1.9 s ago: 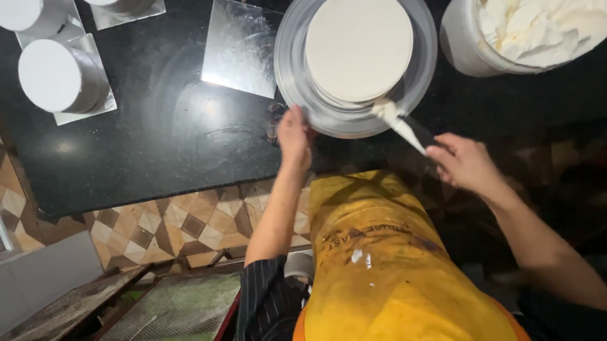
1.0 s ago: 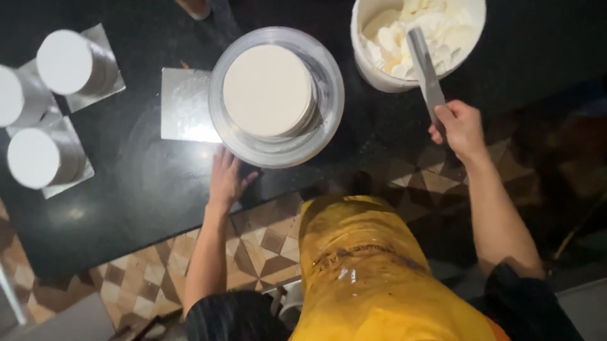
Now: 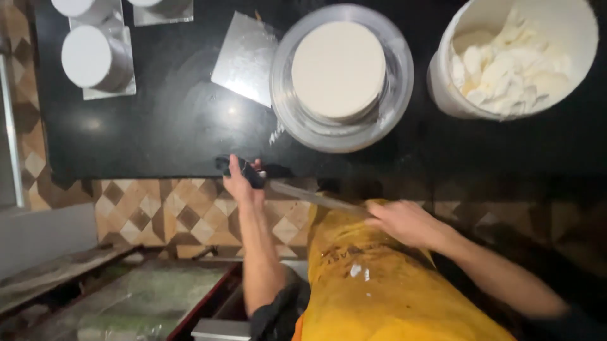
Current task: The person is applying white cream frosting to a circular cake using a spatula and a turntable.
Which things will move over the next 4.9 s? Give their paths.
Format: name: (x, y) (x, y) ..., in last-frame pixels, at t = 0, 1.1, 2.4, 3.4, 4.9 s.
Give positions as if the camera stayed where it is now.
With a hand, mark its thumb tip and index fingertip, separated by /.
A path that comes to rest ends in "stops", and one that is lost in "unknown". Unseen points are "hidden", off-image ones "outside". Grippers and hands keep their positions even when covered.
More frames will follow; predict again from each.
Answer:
metal icing spatula: (322, 200) (386, 139) (388, 139) (320, 145) (327, 153)
cream-frosted round cake: (339, 71) (339, 71) (322, 77) (246, 94) (76, 146)
square silver cake board: (247, 60) (247, 60) (255, 87) (273, 96) (96, 146)
dark wiping cloth: (242, 170) (260, 155) stops
left hand: (233, 156)/(242, 159) (264, 102)/(259, 103) (240, 118)/(258, 110) (247, 128)/(259, 116) (118, 201)/(151, 182)
right hand: (369, 221)/(377, 215) (389, 147)/(396, 152) (389, 146)/(393, 152) (327, 154)/(336, 163) (352, 167)/(360, 169)

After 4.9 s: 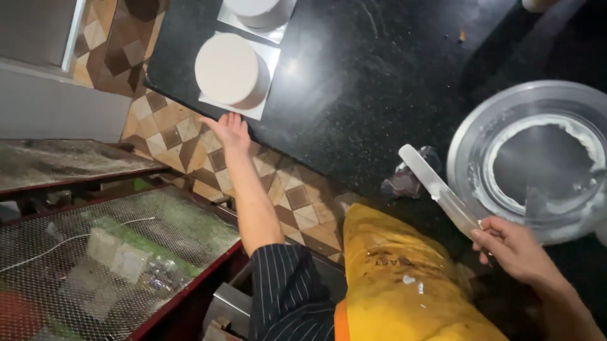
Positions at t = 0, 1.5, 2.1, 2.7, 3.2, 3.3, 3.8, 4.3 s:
metal icing spatula: (448, 202) (531, 200) (418, 183) (468, 166) (460, 176) (461, 170) (445, 171) (384, 164)
round metal turntable: (539, 161) (495, 138) (499, 204) stops
left hand: (197, 121)/(227, 117) (408, 171)/(410, 178) (343, 205)/(342, 199) (335, 153)/(325, 141) (298, 136)/(301, 133) (304, 142)/(310, 138) (306, 156)/(313, 149) (259, 233)/(264, 224)
right hand: (473, 233)/(475, 237) (540, 240)/(554, 217) (423, 220)/(421, 206) (452, 197)/(450, 193) (442, 208)/(443, 202) (440, 203)/(442, 199) (428, 202)/(428, 196) (392, 190)/(390, 190)

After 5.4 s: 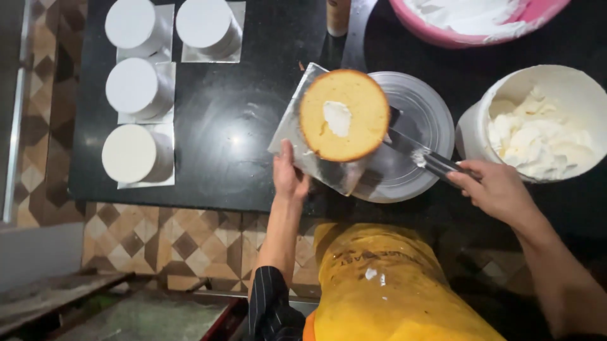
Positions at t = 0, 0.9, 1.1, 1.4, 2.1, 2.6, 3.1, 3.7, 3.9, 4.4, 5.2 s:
metal icing spatula: (422, 155) (430, 168) (423, 165) (410, 164) (398, 169) (454, 153) (418, 98) (423, 107) (429, 110) (450, 137) (430, 172)
round metal turntable: (394, 137) (394, 137) (378, 122) (374, 118) (374, 118) (393, 114) (392, 112) (389, 110) (389, 112) (385, 118) (376, 118)
round yellow sponge cake: (343, 116) (396, 121) (388, 119) (380, 114) (381, 107) stops
square silver cake board: (327, 133) (289, 96) stops
left hand: (285, 140)/(292, 129) (299, 137)/(300, 132) (331, 151)/(329, 143) (353, 159)/(311, 129) (376, 152)/(357, 117) (351, 154)/(357, 154) (350, 152)/(356, 156) (337, 146)/(343, 146) (341, 145)/(344, 145) (339, 152)/(343, 154) (336, 156)/(347, 162)
right hand: (452, 175)/(454, 170) (433, 175)/(432, 177) (425, 175)/(424, 178) (412, 171)/(425, 169) (396, 171)/(409, 169) (476, 181)/(458, 170) (401, 134)/(405, 122) (406, 141)/(405, 130) (406, 143)/(408, 129) (467, 153)/(451, 142) (446, 191)/(445, 184)

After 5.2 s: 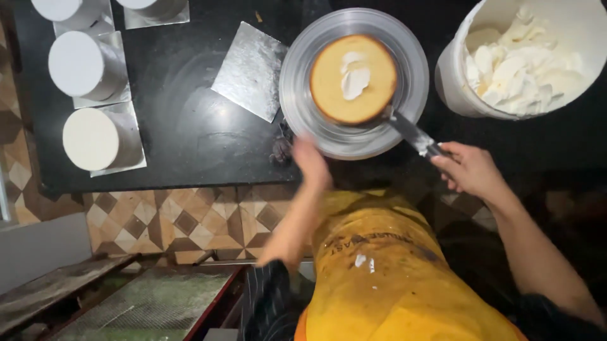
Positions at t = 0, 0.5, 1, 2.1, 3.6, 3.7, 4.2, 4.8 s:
metal icing spatula: (420, 139) (398, 175) (433, 152) (432, 67) (484, 124) (458, 149) (274, 159) (429, 178)
dark wiping cloth: (282, 147) (282, 147) (282, 147) hidden (435, 222) (400, 214) (287, 175) (258, 134)
left hand: (315, 132)/(329, 137) (302, 139)/(315, 146) (315, 149)/(317, 146) (298, 119)/(289, 97) (434, 221)/(439, 220) (405, 208)/(411, 207) (292, 161)/(287, 156) (316, 154)/(324, 151)
right hand: (437, 159)/(437, 150) (422, 187)/(419, 184) (464, 179)/(454, 158) (422, 96)/(423, 79) (481, 163)/(474, 146) (461, 174)/(452, 167) (315, 183)/(309, 170) (453, 207)/(448, 208)

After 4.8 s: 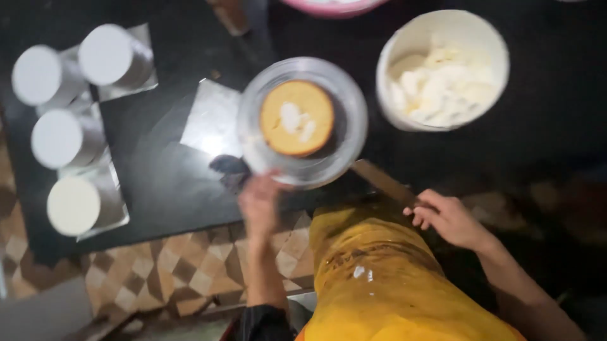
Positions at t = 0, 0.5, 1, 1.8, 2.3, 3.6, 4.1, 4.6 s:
metal icing spatula: (391, 187) (490, 142) (447, 161) (337, 116) (475, 138) (348, 147) (370, 120) (351, 132)
round metal turntable: (303, 123) (303, 123) (303, 123) (303, 123) (303, 123) (310, 128) (320, 132) (314, 129)
white bucket of cream: (443, 71) (432, 72) (439, 92) (439, 85) (443, 114) (458, 82) stops
left hand: (277, 183)/(286, 178) (364, 98)/(374, 99) (388, 124)/(382, 129) (390, 119)/(396, 110) (390, 149)/(387, 155) (300, 183)/(309, 189) (307, 191)/(314, 199) (303, 189)/(308, 194)
right hand: (417, 210)/(413, 212) (521, 166)/(514, 155) (468, 171)/(456, 163) (360, 128)/(339, 114) (503, 147)/(494, 144) (375, 172)/(362, 152) (394, 148)/(388, 132) (369, 150)/(363, 136)

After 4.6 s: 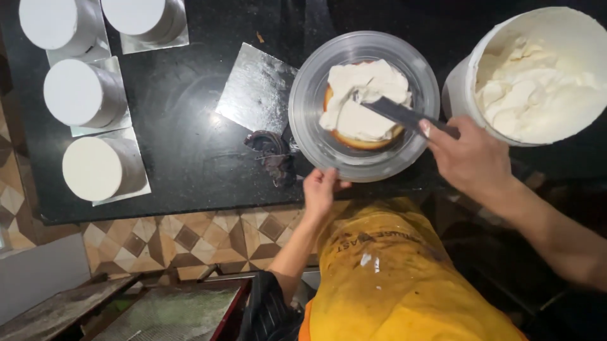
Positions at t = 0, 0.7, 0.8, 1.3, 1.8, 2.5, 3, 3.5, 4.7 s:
metal icing spatula: (410, 117) (400, 116) (400, 118) (417, 115) (403, 127) (407, 132) (543, 146) (600, 111) (496, 71)
round metal turntable: (364, 107) (361, 106) (360, 104) (359, 105) (357, 103) (359, 102) (362, 108) (362, 108) (370, 94)
left hand: (333, 168)/(337, 173) (335, 172)/(339, 179) (333, 169)/(337, 176) (330, 166)/(331, 170) (332, 165)/(337, 176) (328, 157)/(329, 162) (403, 215)/(410, 201) (494, 189)/(490, 165) (360, 150)/(366, 155)
right hand: (427, 140)/(423, 124) (424, 147)/(417, 127) (429, 155)/(420, 132) (442, 139)/(437, 123) (435, 156)/(426, 135) (437, 162)/(428, 141) (542, 184)/(554, 159) outside (541, 89)/(522, 71)

